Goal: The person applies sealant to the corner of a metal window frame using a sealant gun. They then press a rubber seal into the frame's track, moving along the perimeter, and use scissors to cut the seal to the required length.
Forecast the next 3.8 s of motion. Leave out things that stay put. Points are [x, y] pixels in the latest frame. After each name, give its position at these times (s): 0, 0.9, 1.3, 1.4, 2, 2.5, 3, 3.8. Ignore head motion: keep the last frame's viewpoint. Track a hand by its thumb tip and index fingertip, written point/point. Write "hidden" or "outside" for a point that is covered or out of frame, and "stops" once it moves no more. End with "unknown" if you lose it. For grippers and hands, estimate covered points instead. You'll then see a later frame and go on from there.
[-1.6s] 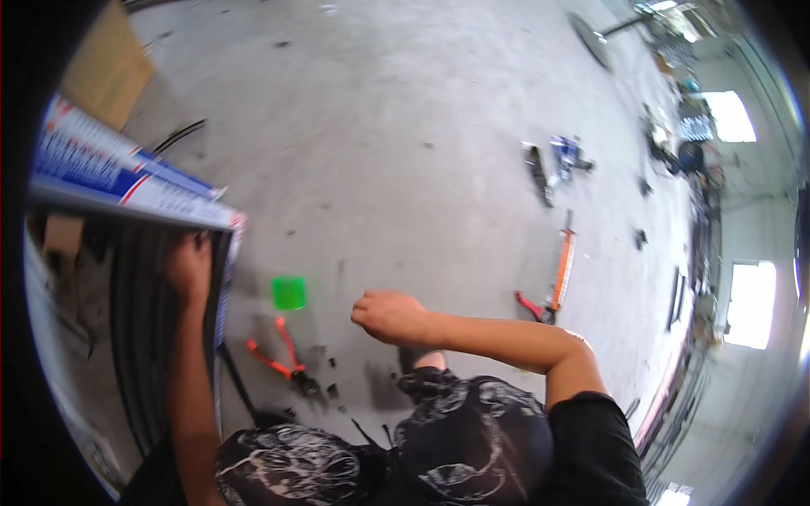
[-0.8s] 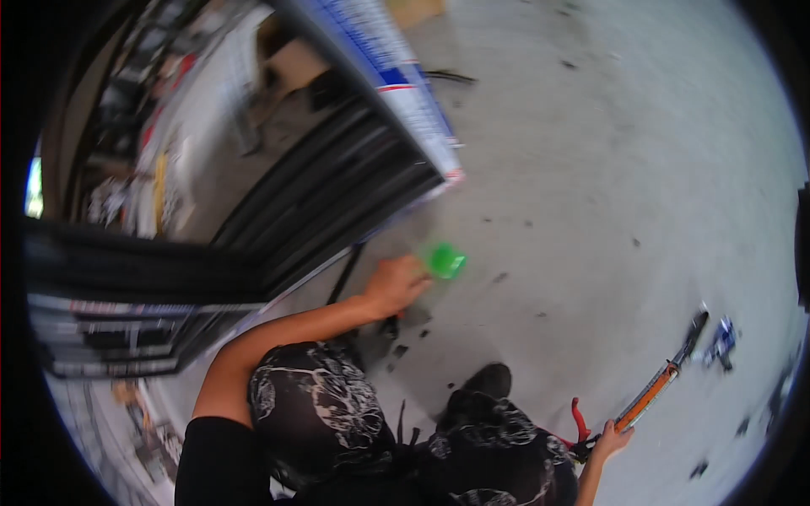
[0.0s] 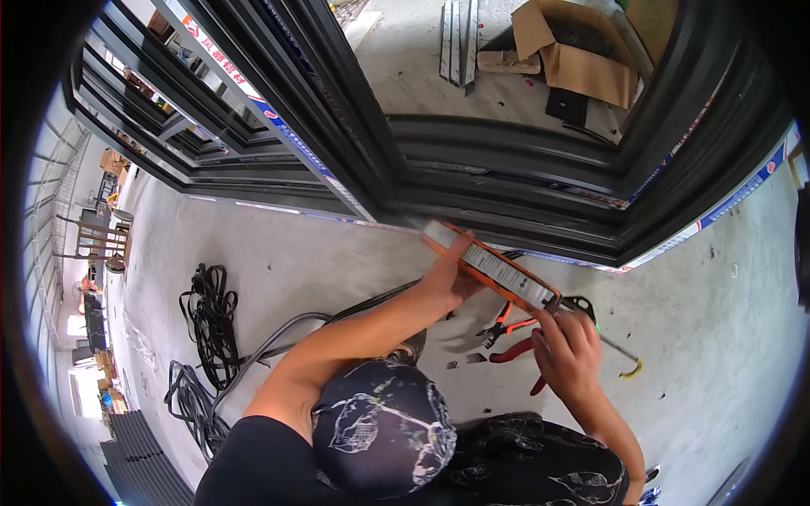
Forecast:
orange sealant gun with cartridge: [509, 278] [434, 184] [434, 177] [433, 176] [441, 187] [437, 190] [431, 190] [427, 186]
left hand: [470, 233]/[481, 247] [425, 206]/[444, 223] [419, 200]/[441, 215] [420, 201]/[442, 216] [421, 208]/[445, 224] stops
right hand: [545, 343]/[546, 321] [498, 334]/[497, 300] [494, 326]/[490, 295] [493, 327]/[487, 296] [490, 327]/[490, 320] [495, 324]/[493, 324] stops

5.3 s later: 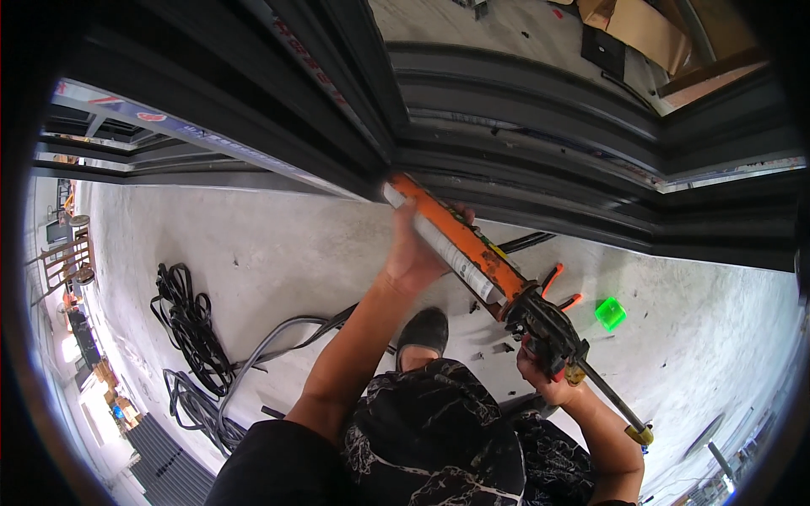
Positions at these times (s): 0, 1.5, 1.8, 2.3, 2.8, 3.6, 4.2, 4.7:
orange sealant gun with cartridge: [478, 268] [520, 227] [527, 231] [521, 233] [640, 309] [629, 352] [638, 328] [635, 327]
left hand: [409, 194]/[453, 204] [441, 179]/[464, 184] [448, 182]/[472, 186] [446, 180]/[469, 183] [615, 241]/[629, 263] [654, 293]/[648, 321] [658, 272]/[655, 302] [652, 269]/[652, 300]
right hand: [511, 366]/[519, 362] [571, 306]/[551, 326] [578, 318]/[561, 334] [572, 330]/[552, 338] [627, 445]/[621, 418] [586, 441]/[611, 421] [598, 429]/[623, 416] [589, 425]/[620, 415]

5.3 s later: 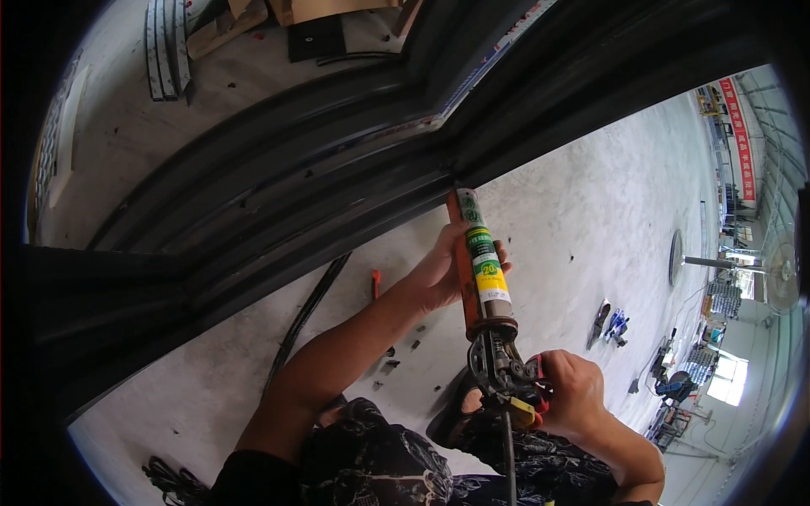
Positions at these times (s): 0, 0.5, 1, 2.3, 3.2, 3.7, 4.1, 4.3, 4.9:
orange sealant gun with cartridge: [485, 283] [486, 289] [487, 289] [477, 287] [504, 353] [507, 341] [562, 320] hidden hidden
wide dark grey rubber seal strip: [230, 455] [230, 455] [230, 455] [230, 455] [230, 455] [230, 455] [230, 455] [230, 455] [243, 502]
narrow black rubber seal strip: [310, 304] [310, 304] [310, 304] [310, 304] [310, 304] [310, 304] [310, 304] [310, 304] [246, 376]
left hand: [468, 220]/[495, 240] [472, 226]/[495, 246] [470, 226]/[496, 246] [464, 223]/[490, 241] [494, 320]/[496, 299] [518, 371]/[519, 326] [240, 407]/[228, 393] [274, 448]/[256, 442] [233, 447]/[227, 446]
right hand: [519, 399]/[538, 374] [520, 400]/[540, 378] [524, 404]/[543, 380] [511, 402]/[536, 377] [560, 354]/[557, 321] [495, 364]/[496, 321] [543, 346]/[551, 329] [544, 359]/[546, 351] [531, 299]/[528, 296]

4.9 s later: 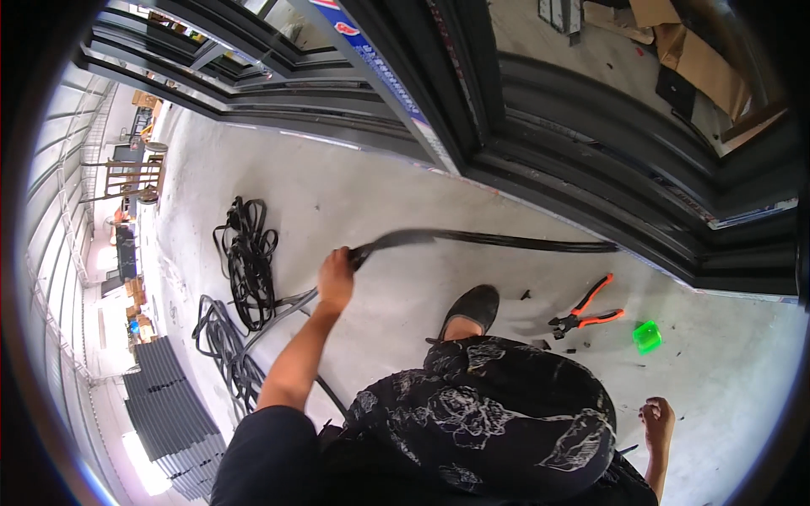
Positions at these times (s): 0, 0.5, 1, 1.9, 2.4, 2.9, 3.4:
wide dark grey rubber seal strip: [316, 291] [575, 265] [666, 300] [567, 191] [534, 159] [748, 105] hidden
narrow black rubber seal strip: [449, 235] [521, 216] [658, 304] [552, 391] [554, 373] stops
left hand: [353, 261]/[350, 255] [492, 248]/[501, 236] [605, 282]/[619, 273] [473, 123]/[483, 140] unknown
right hand: [646, 409]/[647, 405] [644, 327]/[650, 306] [607, 305]/[593, 299] [598, 397]/[583, 403] [626, 277]/[647, 224] [733, 50]/[735, 53] [542, 168]/[538, 129]

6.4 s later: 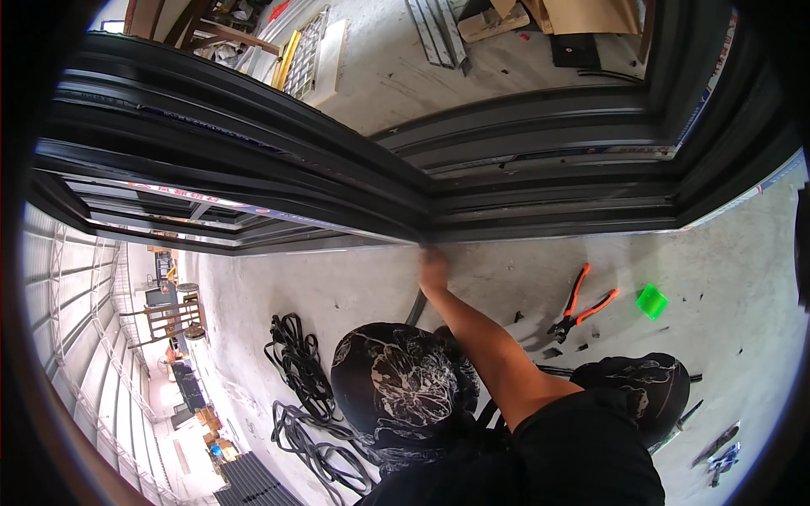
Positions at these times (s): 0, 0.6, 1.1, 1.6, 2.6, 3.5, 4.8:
wide dark grey rubber seal strip: [304, 202] [303, 187] [283, 174] [337, 233] [491, 289] [472, 170] hidden
right hand: [422, 248]/[425, 251] [425, 246]/[429, 248] [442, 240]/[441, 250] [371, 233]/[391, 223] [573, 261]/[590, 253] [728, 357]/[740, 336] unknown

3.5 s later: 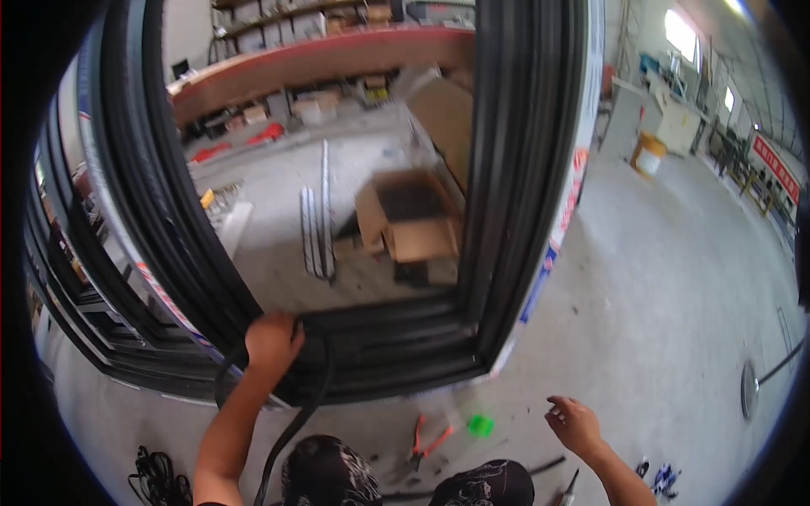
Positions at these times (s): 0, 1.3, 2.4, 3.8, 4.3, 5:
wide dark grey rubber seal strip: [323, 354] hidden hidden [532, 378] [447, 442] [454, 439]
black scissors: hidden [448, 29] [384, 36] [568, 454] [503, 471] [438, 483]
left hand: [294, 330]/[286, 323] [213, 357]/[216, 343] [219, 353]/[219, 337] [514, 356]/[525, 350] [416, 440]/[411, 436] [434, 441]/[423, 451]
right hand: [545, 419]/[547, 404] [401, 35]/[427, 33] [403, 45]/[410, 43] [569, 456]/[577, 460] [497, 482]/[510, 470] [428, 489]/[430, 477]

